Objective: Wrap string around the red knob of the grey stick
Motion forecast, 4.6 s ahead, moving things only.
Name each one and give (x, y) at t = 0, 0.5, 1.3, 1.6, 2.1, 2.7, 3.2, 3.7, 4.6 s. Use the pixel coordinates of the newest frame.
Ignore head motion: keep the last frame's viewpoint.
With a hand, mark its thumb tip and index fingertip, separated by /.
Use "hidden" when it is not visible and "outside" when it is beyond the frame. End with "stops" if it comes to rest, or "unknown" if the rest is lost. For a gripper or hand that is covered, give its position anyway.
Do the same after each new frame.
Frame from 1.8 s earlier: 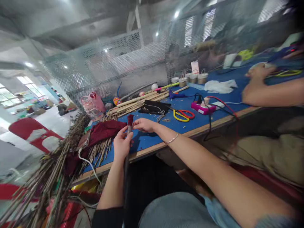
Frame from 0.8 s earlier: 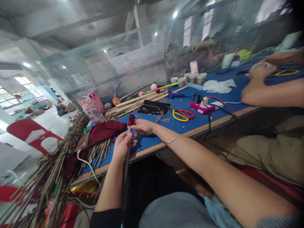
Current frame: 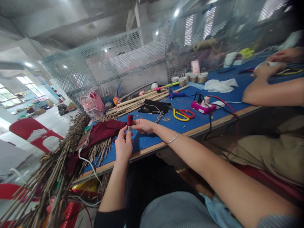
grey stick with red knob: (129, 130) (130, 130) (130, 141) (131, 131) (131, 138) (131, 139) (132, 131) (132, 134) (131, 141)
left hand: (131, 131)/(128, 127) (134, 133)/(130, 128) (127, 132)/(128, 132) (132, 132)/(132, 133) (126, 136)/(126, 136) (126, 138)/(129, 142) (129, 132)/(129, 131) (128, 131)/(131, 132) (129, 133)/(132, 129)

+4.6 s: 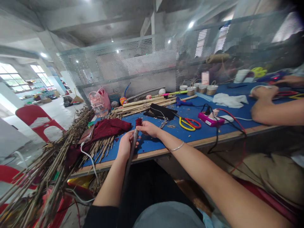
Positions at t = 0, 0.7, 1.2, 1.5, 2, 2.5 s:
grey stick with red knob: (134, 142) (134, 133) (134, 134) (133, 132) (123, 135) (123, 136)
thin grey string: (164, 121) (162, 121) (162, 122) (162, 121) (163, 142) (163, 172)
left hand: (134, 134)/(136, 131) (136, 135)/(134, 130) (139, 137)/(133, 126) (135, 136)/(131, 125) (128, 135)/(123, 126) (128, 135)/(123, 127)
right hand: (135, 128)/(139, 131) (136, 129)/(134, 128) (136, 130)/(133, 128) (136, 131)/(135, 130) unknown

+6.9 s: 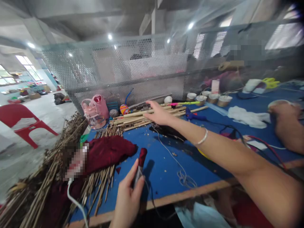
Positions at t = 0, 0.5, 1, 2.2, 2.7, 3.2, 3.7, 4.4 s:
grey stick with red knob: (139, 174) (146, 175) (147, 170) (145, 191) (144, 193) (147, 176) (149, 182) (149, 178)
thin grey string: (183, 176) (170, 174) (169, 156) (175, 163) (176, 161) (175, 161) (178, 165) (174, 162)
left hand: (142, 177)/(138, 161) (150, 181)/(143, 162) (153, 177)/(144, 158) (141, 186)/(140, 179) (129, 175)/(131, 177) (154, 182)/(147, 168) (157, 187)/(145, 164) (157, 184)/(148, 171)
right hand: (147, 114)/(146, 105) (149, 195)/(149, 171) (157, 170)/(157, 174) (151, 172)/(149, 169) (151, 172)/(150, 169) (152, 174)/(147, 167) (152, 178)/(151, 173) (154, 177)/(157, 172)

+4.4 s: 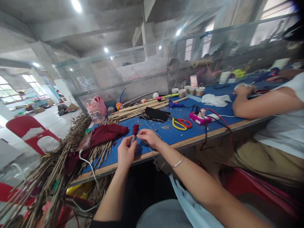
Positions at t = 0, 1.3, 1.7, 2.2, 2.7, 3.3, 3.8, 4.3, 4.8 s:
grey stick with red knob: (133, 139) (133, 143) (135, 140) (132, 146) (134, 140) stops
left hand: (138, 141)/(134, 137) (139, 140)/(137, 136) (139, 142)/(135, 133) (134, 140)/(127, 132) (135, 139)/(132, 135) (137, 142)/(133, 135) (136, 140)/(134, 137) (137, 144)/(137, 133) (138, 142)/(134, 135)
right hand: (136, 137)/(140, 136) (135, 136)/(137, 135) (135, 135)/(138, 135) (134, 136)/(134, 134) (136, 137)/(139, 136) (135, 137)/(134, 135) stops

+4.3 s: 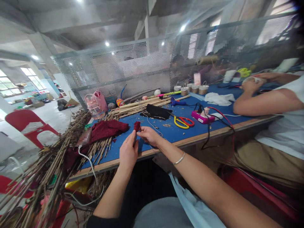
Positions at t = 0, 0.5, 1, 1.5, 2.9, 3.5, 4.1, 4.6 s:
left hand: (138, 141)/(137, 130) (139, 139)/(135, 131) (140, 140)/(135, 130) (136, 138)/(137, 132) (135, 136)/(136, 133) (134, 135)/(132, 134) (133, 136)/(134, 136) (139, 141)/(135, 131)

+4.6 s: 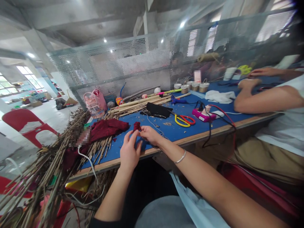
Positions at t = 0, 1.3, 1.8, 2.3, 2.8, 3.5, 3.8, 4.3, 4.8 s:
grey stick with red knob: (136, 133) (135, 134) (136, 134) (133, 142) (136, 137) (134, 136) stops

